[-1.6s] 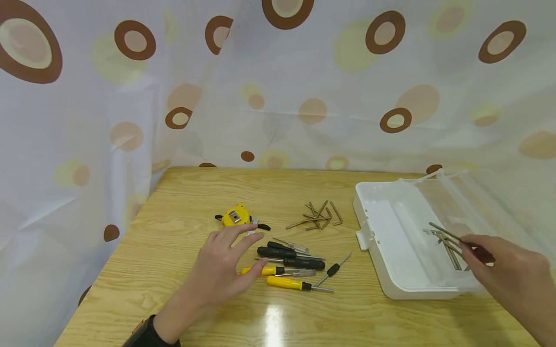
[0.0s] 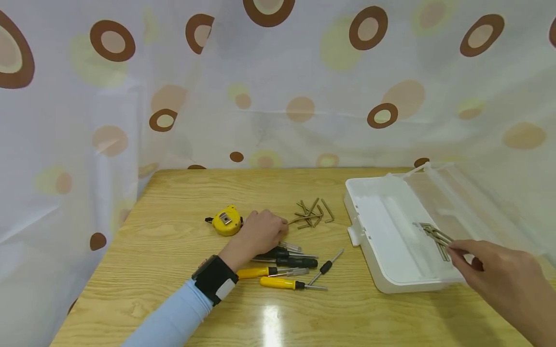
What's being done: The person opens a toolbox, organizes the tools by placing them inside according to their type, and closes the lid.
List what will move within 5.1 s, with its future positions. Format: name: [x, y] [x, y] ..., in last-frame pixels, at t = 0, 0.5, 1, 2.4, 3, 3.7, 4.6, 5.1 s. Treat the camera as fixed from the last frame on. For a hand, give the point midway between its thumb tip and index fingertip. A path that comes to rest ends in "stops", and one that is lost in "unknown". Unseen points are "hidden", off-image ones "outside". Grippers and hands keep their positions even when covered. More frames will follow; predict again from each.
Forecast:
brass hex key: [294, 222] [293, 227] [293, 227] [295, 231] [346, 248] [355, 276] [363, 263] [423, 228]
left hand: [290, 231] [291, 236] [287, 234] [287, 233] [331, 245] [350, 267] [330, 259] [279, 246]
right hand: [449, 251] [442, 249] [444, 252] [429, 257] [398, 266] [368, 282] [383, 273] [436, 239]

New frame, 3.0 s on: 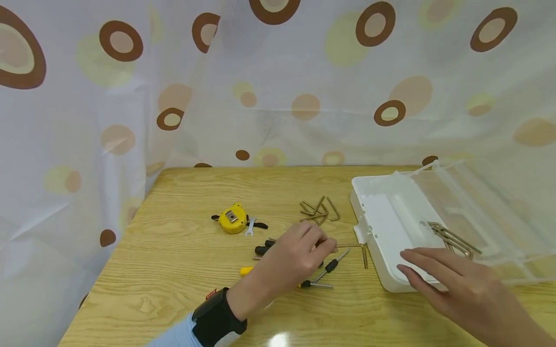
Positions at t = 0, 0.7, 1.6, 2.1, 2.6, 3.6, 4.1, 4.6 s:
brass hex key: [352, 246] [361, 274] [369, 261] [431, 226] [440, 228] [458, 232] stops
left hand: [337, 243] [356, 265] [336, 257] [284, 244] [265, 248] [302, 227] [312, 225] [301, 237]
right hand: [405, 264] [374, 281] [390, 272] [445, 238] unknown

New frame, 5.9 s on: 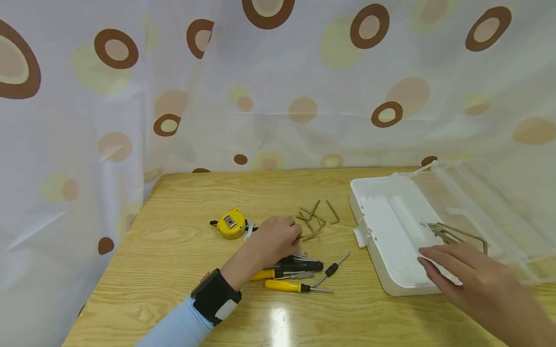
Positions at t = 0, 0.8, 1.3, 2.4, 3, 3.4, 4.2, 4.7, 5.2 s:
brass hex key: hidden [352, 286] [357, 301] [411, 241] [453, 225] [454, 233] [418, 212] stops
brass hex key: [309, 227] [309, 227] [309, 227] [309, 227] [309, 227] [309, 227] [309, 227] [309, 226] [307, 241]
left hand: [302, 239] [330, 279] [338, 290] [306, 268] [273, 266] [274, 268] [293, 254] [314, 237] [306, 248]
right hand: [425, 258] [375, 305] [369, 325] [435, 257] [466, 236] [461, 245] [445, 222] [444, 248] [437, 256]

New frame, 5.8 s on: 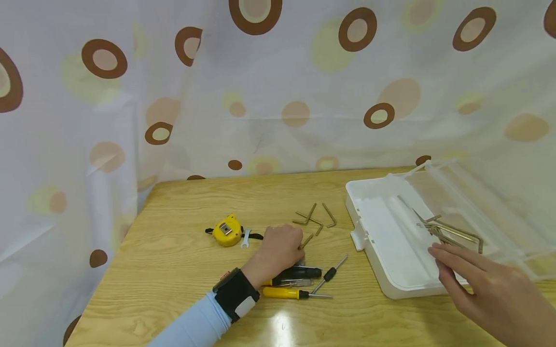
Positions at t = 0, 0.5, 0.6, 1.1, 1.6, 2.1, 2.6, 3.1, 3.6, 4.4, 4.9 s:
brass hex key: [303, 245] [326, 246] [337, 252] [364, 291] [366, 295] [390, 259] [449, 222] [452, 231] stops
brass hex key: [310, 214] [310, 214] [310, 214] [310, 214] [310, 214] [310, 214] [310, 214] [310, 214] [310, 214] [310, 231] [326, 240]
left hand: [303, 246] [322, 246] [334, 255] [362, 289] [363, 292] [333, 268] [296, 264] [292, 260] [310, 226] [304, 238] [322, 242]
right hand: [437, 260] [415, 270] [406, 276] [383, 313] [387, 320] [417, 278] [461, 231] [461, 239] [450, 240] [439, 248] [432, 252]

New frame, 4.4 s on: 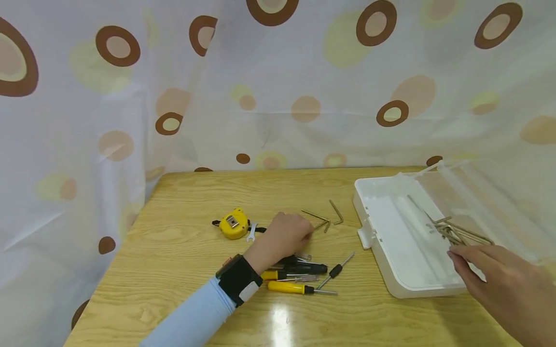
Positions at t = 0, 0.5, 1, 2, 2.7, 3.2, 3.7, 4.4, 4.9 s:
brass hex key: [317, 227] [335, 237] [369, 261] [383, 277] [416, 234] [443, 203] [437, 205] stops
left hand: [311, 235] [330, 239] [358, 260] [372, 274] [345, 263] [305, 264] [310, 261] [323, 216] [314, 225]
right hand: [452, 250] [444, 253] [415, 284] [404, 314] [442, 254] [457, 218] [449, 216] [454, 224] [453, 237]

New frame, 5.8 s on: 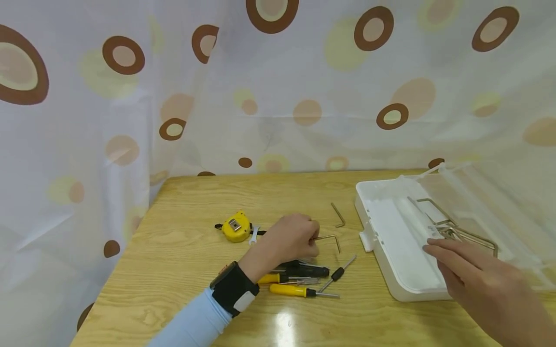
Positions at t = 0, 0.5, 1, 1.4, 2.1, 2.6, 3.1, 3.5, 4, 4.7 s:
brass hex key: [324, 237] [368, 264] [376, 280] [381, 281] [439, 241] [468, 233] [465, 235] [464, 235] hidden hidden
left hand: [314, 240] [350, 257] [366, 271] [373, 273] [300, 251] [280, 256] [286, 260] [306, 248] [340, 221] [320, 244]
right hand: [435, 252] [401, 275] [394, 291] [395, 315] [459, 253] [480, 239] [465, 240] [466, 246] [465, 254] [456, 254]

